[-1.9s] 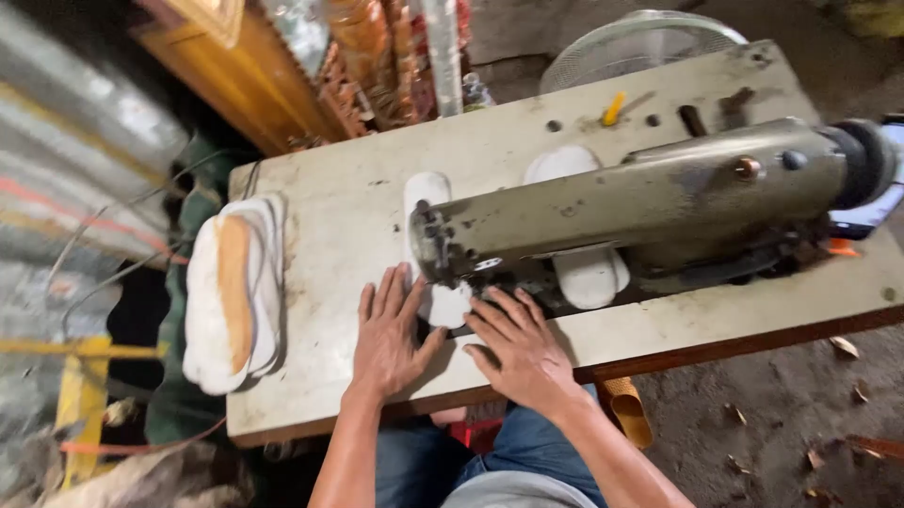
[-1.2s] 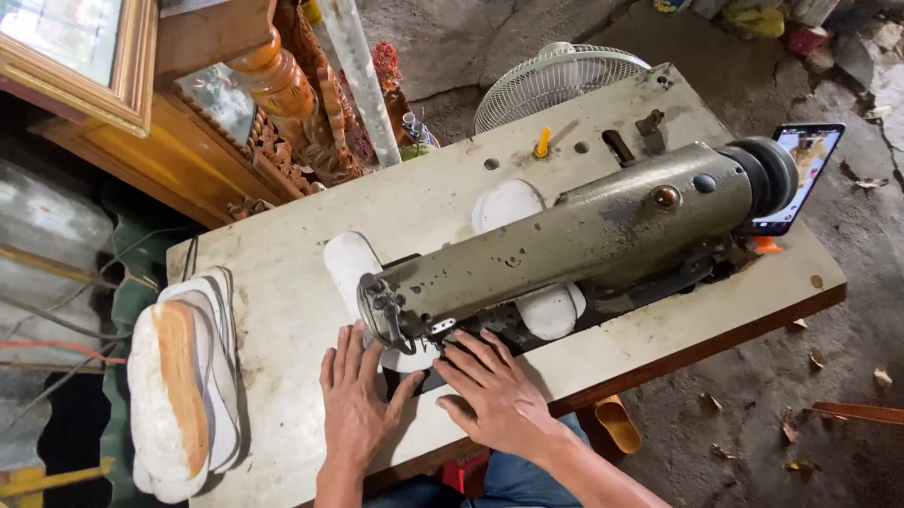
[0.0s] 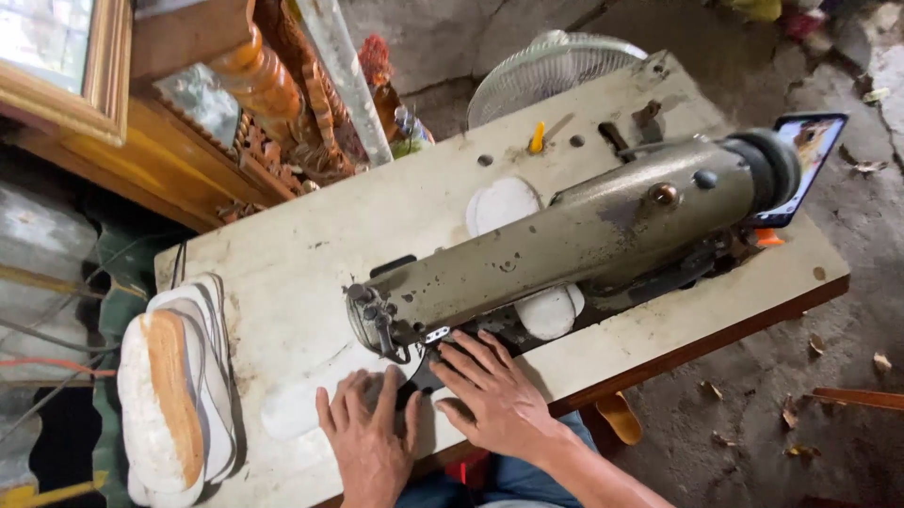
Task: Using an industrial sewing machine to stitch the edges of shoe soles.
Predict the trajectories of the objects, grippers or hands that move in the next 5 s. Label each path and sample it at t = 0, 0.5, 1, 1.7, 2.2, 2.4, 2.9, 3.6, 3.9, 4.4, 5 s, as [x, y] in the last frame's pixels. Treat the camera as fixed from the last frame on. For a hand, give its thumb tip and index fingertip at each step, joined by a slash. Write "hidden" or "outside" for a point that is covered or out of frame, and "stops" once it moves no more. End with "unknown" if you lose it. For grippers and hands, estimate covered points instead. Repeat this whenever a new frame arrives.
white shoe insole: [339, 391] [380, 422] [408, 414] [413, 395] [414, 377] [412, 370] [404, 357] [393, 337] [392, 332] [383, 325] [370, 318]
left hand: [416, 395]/[393, 371] [433, 417]/[410, 382] [431, 454]/[411, 406] [465, 479]/[422, 396] [459, 465]/[419, 387] [456, 460]/[418, 386] [443, 445]/[410, 379] [439, 428]/[402, 368] [442, 420]/[400, 366] [441, 406]/[389, 355] [443, 396]/[391, 348]
right hand: [437, 405]/[429, 360] [441, 398]/[430, 363] [444, 391]/[431, 365] [447, 387]/[434, 361] [448, 386]/[434, 362] [448, 387]/[434, 362] [447, 386]/[432, 365] [444, 390]/[431, 369] [445, 392]/[429, 370] [441, 394]/[426, 371] [446, 389]/[429, 368]

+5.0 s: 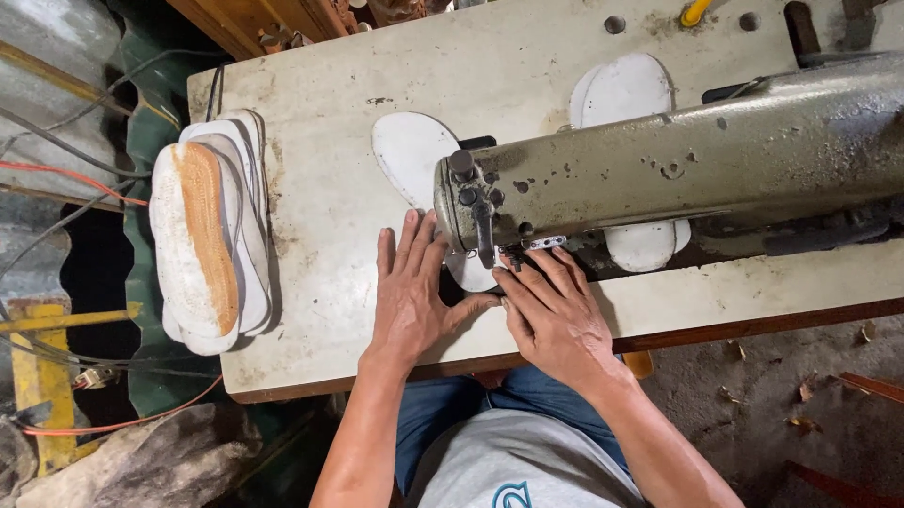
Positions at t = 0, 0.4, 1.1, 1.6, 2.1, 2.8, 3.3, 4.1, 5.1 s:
white shoe insole: [435, 202] [408, 217] [435, 309] [473, 289] [475, 272] [468, 243] [466, 227] [456, 206] [423, 199]
left hand: [501, 305]/[450, 241] [496, 306]/[455, 256] [486, 324]/[477, 283] [475, 325]/[471, 280] [489, 319]/[469, 273] [480, 300]/[444, 241] [480, 287]/[451, 222] [450, 249]/[450, 204] [452, 260]/[438, 219]
right hand: [509, 300]/[495, 273] [509, 297]/[499, 270] [522, 296]/[499, 266] [516, 298]/[500, 269] [520, 294]/[500, 274] [515, 293]/[499, 272] [504, 295]/[499, 269] [489, 304]/[495, 266] [498, 279]/[498, 251]

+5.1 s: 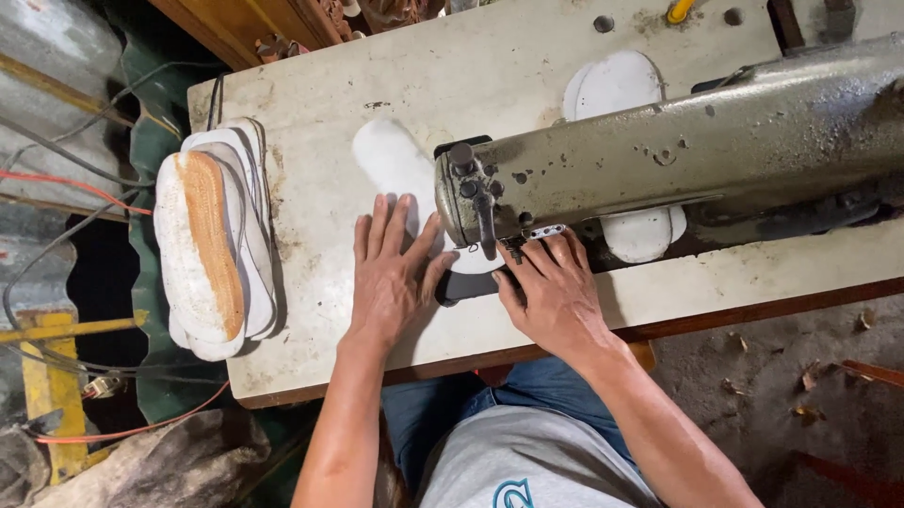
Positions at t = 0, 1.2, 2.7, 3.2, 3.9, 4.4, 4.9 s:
white shoe insole: [424, 198] [442, 296] [462, 256] [457, 238] [456, 218] [456, 202] [446, 192]
left hand: [454, 257]/[439, 217] [452, 317]/[439, 272] [481, 314]/[460, 266] [481, 300]/[452, 252] [471, 281]/[447, 235] [470, 273]/[454, 236] [476, 285]/[452, 213]
right hand: [500, 274]/[499, 246] [500, 259]/[523, 272] [499, 261]/[525, 274] [503, 278]/[514, 262] [498, 312]/[506, 258] [492, 300]/[510, 255] [499, 294]/[515, 255]

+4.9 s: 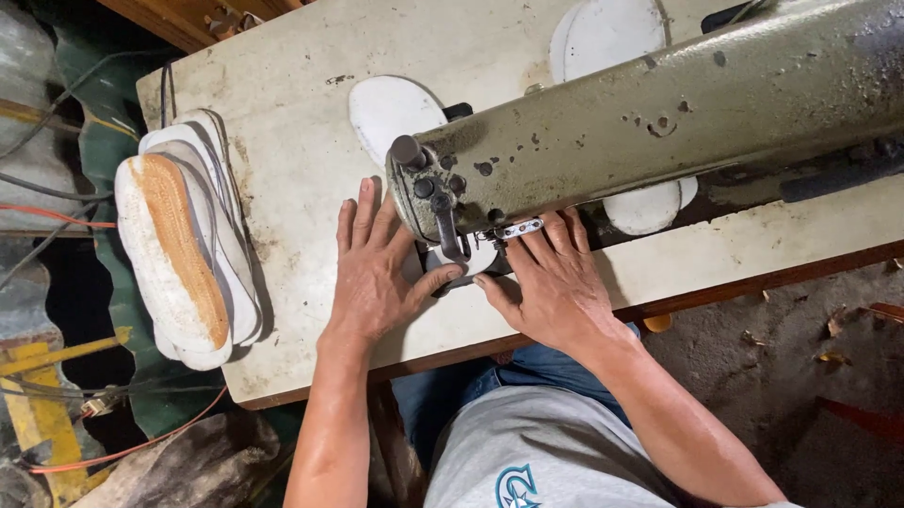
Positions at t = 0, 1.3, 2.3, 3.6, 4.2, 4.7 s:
white shoe insole: [422, 175] [395, 290] [473, 266] [451, 210] [443, 190] [426, 182]
left hand: [464, 275]/[431, 198] [443, 288]/[413, 252] [511, 356]/[460, 272] [478, 311]/[431, 251] [468, 294]/[433, 220] [481, 280]/[427, 221]
right hand: [490, 282]/[505, 237] [491, 278]/[504, 237] [503, 266]/[513, 259] [501, 265]/[517, 261] [500, 267]/[516, 255] [503, 264]/[513, 246]

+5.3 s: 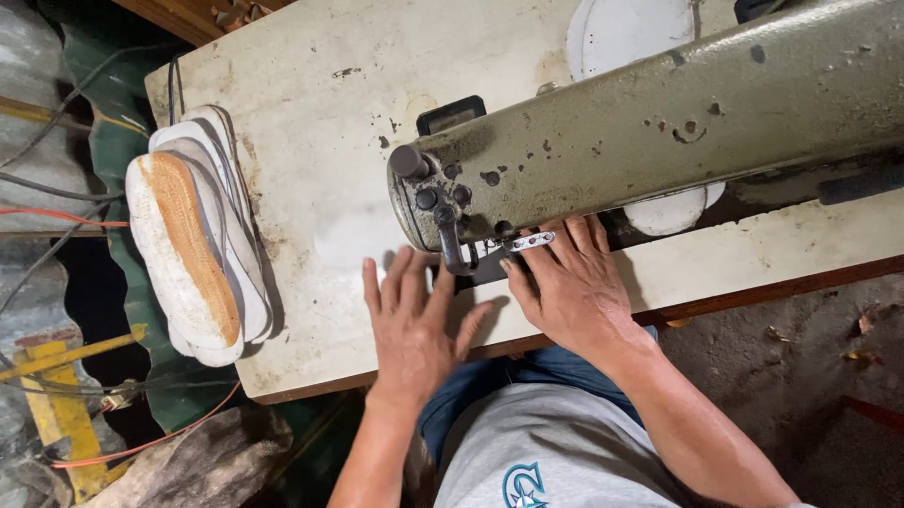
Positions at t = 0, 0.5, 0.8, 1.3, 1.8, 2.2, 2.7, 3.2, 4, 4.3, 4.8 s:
white shoe insole: [407, 243] [421, 295] [470, 309] [471, 279] [450, 230] [447, 216] [441, 205] [437, 185] [431, 160] [402, 158] [380, 210]
left hand: [493, 305]/[455, 262] [474, 312]/[436, 263] [507, 327]/[476, 281] [508, 330]/[477, 275] [505, 339]/[444, 248] [499, 332]/[442, 243] [492, 317]/[439, 237] [480, 295]/[433, 217] [469, 266]/[443, 199] [470, 266]/[442, 200] [469, 273]/[438, 243]
right hand: [517, 264]/[519, 235] [511, 267]/[521, 242] [506, 265]/[527, 251] [512, 267]/[518, 241] [512, 268]/[523, 244] [512, 269]/[521, 247] [508, 269]/[524, 251] [509, 269]/[525, 251] [502, 273]/[516, 244] stops

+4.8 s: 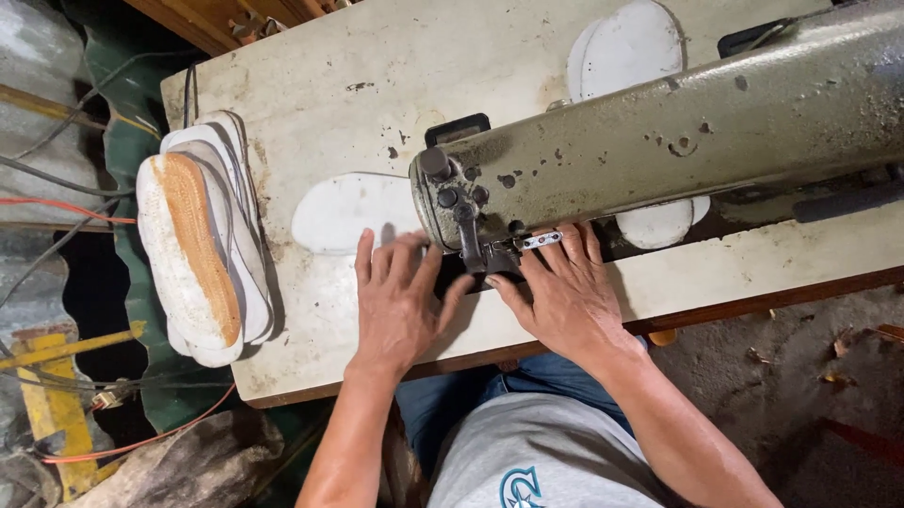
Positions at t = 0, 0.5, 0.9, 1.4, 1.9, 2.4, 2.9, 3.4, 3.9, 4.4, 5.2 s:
white shoe insole: [388, 216] [392, 283] [491, 315] [492, 292] [486, 272] [471, 255] [465, 234] [460, 218] [454, 201] [453, 184] [438, 163]
left hand: [471, 278]/[442, 250] [427, 269]/[399, 233] [468, 293]/[442, 263] [483, 309]/[450, 265] [484, 329]/[449, 261] [467, 304]/[436, 248] [459, 286]/[431, 228] [453, 266]/[425, 211] [474, 315]/[430, 237] [460, 290]/[423, 215] [457, 271]/[417, 202]
right hand: [505, 283]/[516, 249] [506, 283]/[517, 248] [510, 281]/[518, 253] [507, 281]/[521, 261] [514, 276]/[500, 254] [509, 280]/[511, 267] [511, 281]/[513, 267] [507, 295]/[508, 259] [497, 315]/[502, 254] stops

